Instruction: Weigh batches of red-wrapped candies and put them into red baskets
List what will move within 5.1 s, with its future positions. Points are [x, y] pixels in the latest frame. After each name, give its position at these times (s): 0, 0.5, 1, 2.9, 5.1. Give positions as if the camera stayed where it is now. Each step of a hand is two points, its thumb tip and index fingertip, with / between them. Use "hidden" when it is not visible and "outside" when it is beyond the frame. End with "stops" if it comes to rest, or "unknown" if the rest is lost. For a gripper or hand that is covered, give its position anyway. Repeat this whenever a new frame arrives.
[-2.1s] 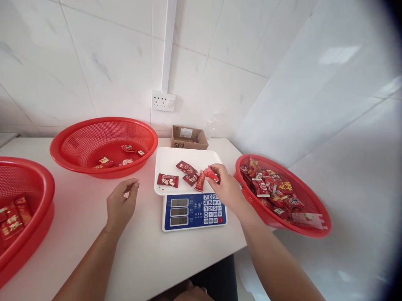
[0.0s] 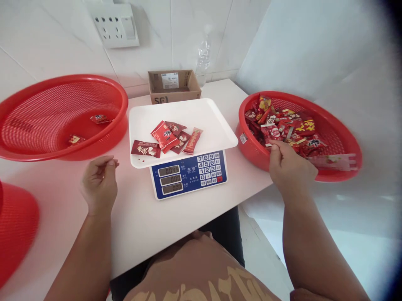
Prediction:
red plastic basket: [60, 117] [60, 117] [60, 117] [58, 137] [45, 146]
left hand: [113, 161]/[112, 157] [136, 167]/[130, 149] [142, 172]/[141, 158] outside outside
right hand: [275, 148]/[272, 142] [274, 148]/[271, 142] [274, 149]/[270, 142] [266, 152]/[265, 145] [266, 153]/[264, 146]

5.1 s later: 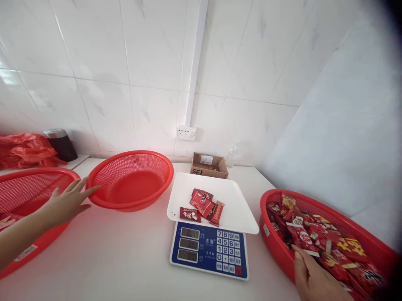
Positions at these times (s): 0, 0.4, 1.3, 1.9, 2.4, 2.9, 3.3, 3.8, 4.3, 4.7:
dark red candy packet with cream picture: [190, 215] [190, 215] [195, 217] [137, 193] stops
dark red candy packet with gold lettering: [206, 195] [206, 195] [206, 195] [206, 195] [206, 195] [206, 195] [190, 171] [117, 191] stops
small dark red candy packet with white lettering: [210, 211] [210, 211] [210, 211] [210, 211] [210, 211] [210, 211] [210, 211] [207, 208] [197, 201] [159, 166]
bright red square candy packet: [200, 201] [200, 201] [200, 201] [200, 201] [197, 197] [129, 195] stops
slim orange-red candy bar: [217, 213] [217, 213] [217, 213] [217, 213] [217, 213] [217, 213] [217, 213] [213, 214] [209, 215] [165, 180]
left hand: [101, 196]/[102, 188] [123, 207]/[119, 208] [194, 224]/[197, 217] [160, 205]/[162, 193] [159, 221]/[165, 216] [157, 216]/[162, 213] [156, 213]/[158, 203] [158, 215]/[161, 208] [158, 214]/[162, 210] [158, 215]/[162, 211]
right hand: [295, 258]/[294, 248] [296, 257]/[295, 249] [298, 256]/[295, 247] [240, 224]/[236, 213] [199, 206]/[196, 196] [185, 186]/[184, 173] [183, 177]/[184, 167] [199, 207]/[200, 202] [190, 196]/[192, 196] [161, 155]/[163, 156]

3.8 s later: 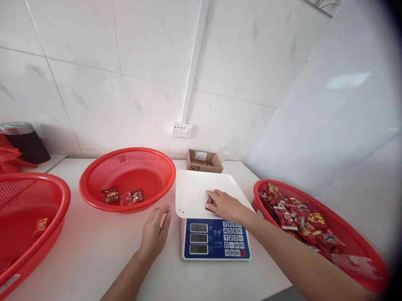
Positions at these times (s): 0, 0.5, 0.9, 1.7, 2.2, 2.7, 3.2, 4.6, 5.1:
small dark red candy packet with white lettering: [210, 202] [200, 197] [160, 165] [145, 174] stops
slim orange-red candy bar: [217, 207] [213, 208] [169, 178] [146, 191] stops
small red wrapped candy: hidden hidden hidden hidden [248, 190] [205, 201] stops
red KitKat packet: hidden hidden hidden [281, 208] [250, 190] [215, 190] [210, 198] [215, 198] [215, 198]
right hand: [206, 202]/[205, 197] [195, 192]/[197, 192] [167, 153]/[166, 154] [283, 223]/[279, 205] [247, 199]/[242, 182] [216, 197]/[211, 184] [207, 201]/[203, 192] [283, 218]/[280, 213] [277, 225]/[269, 218]

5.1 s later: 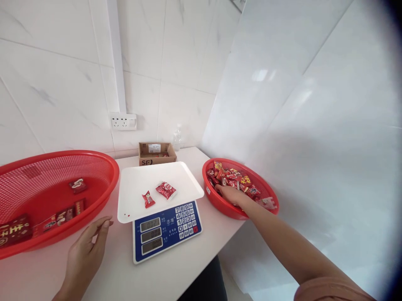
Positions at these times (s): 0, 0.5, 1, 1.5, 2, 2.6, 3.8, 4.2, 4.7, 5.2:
large red candy packet with gold print: hidden hidden [225, 177] [167, 183] [148, 183] stops
red and white candy packet: hidden hidden hidden hidden [171, 184] [200, 197] [166, 193] [162, 195] [156, 198] [156, 198]
narrow red wrapped candy: hidden hidden hidden hidden hidden [203, 211] hidden hidden [203, 198] [218, 207]
right hand: [220, 196]/[215, 192] [213, 189]/[215, 188] [225, 174]/[223, 176] [177, 185]/[173, 186] [163, 186]/[160, 179] [196, 202]/[200, 189] [164, 198]/[162, 181] [162, 199]/[159, 185] [197, 190]/[199, 183] [214, 199]/[218, 190]

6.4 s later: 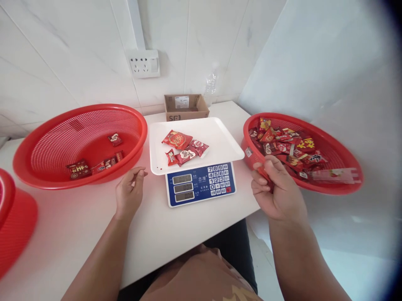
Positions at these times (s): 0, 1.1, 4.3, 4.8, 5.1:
red plastic basket: [81, 145] [81, 145] [25, 143] [16, 148] [36, 144]
narrow red wrapped candy: [265, 174] [256, 164] hidden hidden [272, 153]
left hand: [142, 172]/[144, 169] [142, 172]/[144, 169] [4, 185]/[28, 178] [16, 179]/[19, 168] [80, 161]/[87, 157]
right hand: [265, 161]/[268, 159] [252, 170]/[258, 154] unknown

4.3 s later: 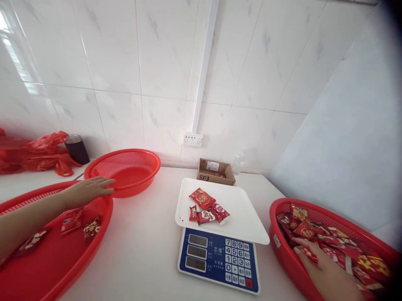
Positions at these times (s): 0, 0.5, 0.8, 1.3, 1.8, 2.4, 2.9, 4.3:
red plastic basket: [124, 171] [117, 172] [126, 173] [139, 177] stops
small red wrapped candy: [193, 213] [193, 213] [193, 213] [196, 213] [199, 213] [173, 201] [150, 191] hidden
red KitKat packet: [219, 212] [219, 212] [219, 212] [219, 212] [219, 212] [219, 212] [220, 208] [154, 189]
large red candy packet with gold print: [202, 198] [202, 198] [202, 198] [202, 198] [202, 198] [202, 198] [205, 197] [141, 188]
red and white candy packet: [206, 217] [206, 217] [206, 217] [208, 215] [205, 212] [176, 196] [151, 182] [151, 182]
narrow red wrapped candy: hidden hidden [310, 255] [311, 254] [309, 253] [309, 255] [310, 255] [208, 203]
left hand: [101, 190]/[110, 191] [106, 189]/[109, 182] [137, 189]/[140, 187] [211, 221]/[207, 208] [208, 220]/[208, 210] [179, 179]/[175, 173] [228, 218]/[220, 207] [157, 214]/[157, 208]

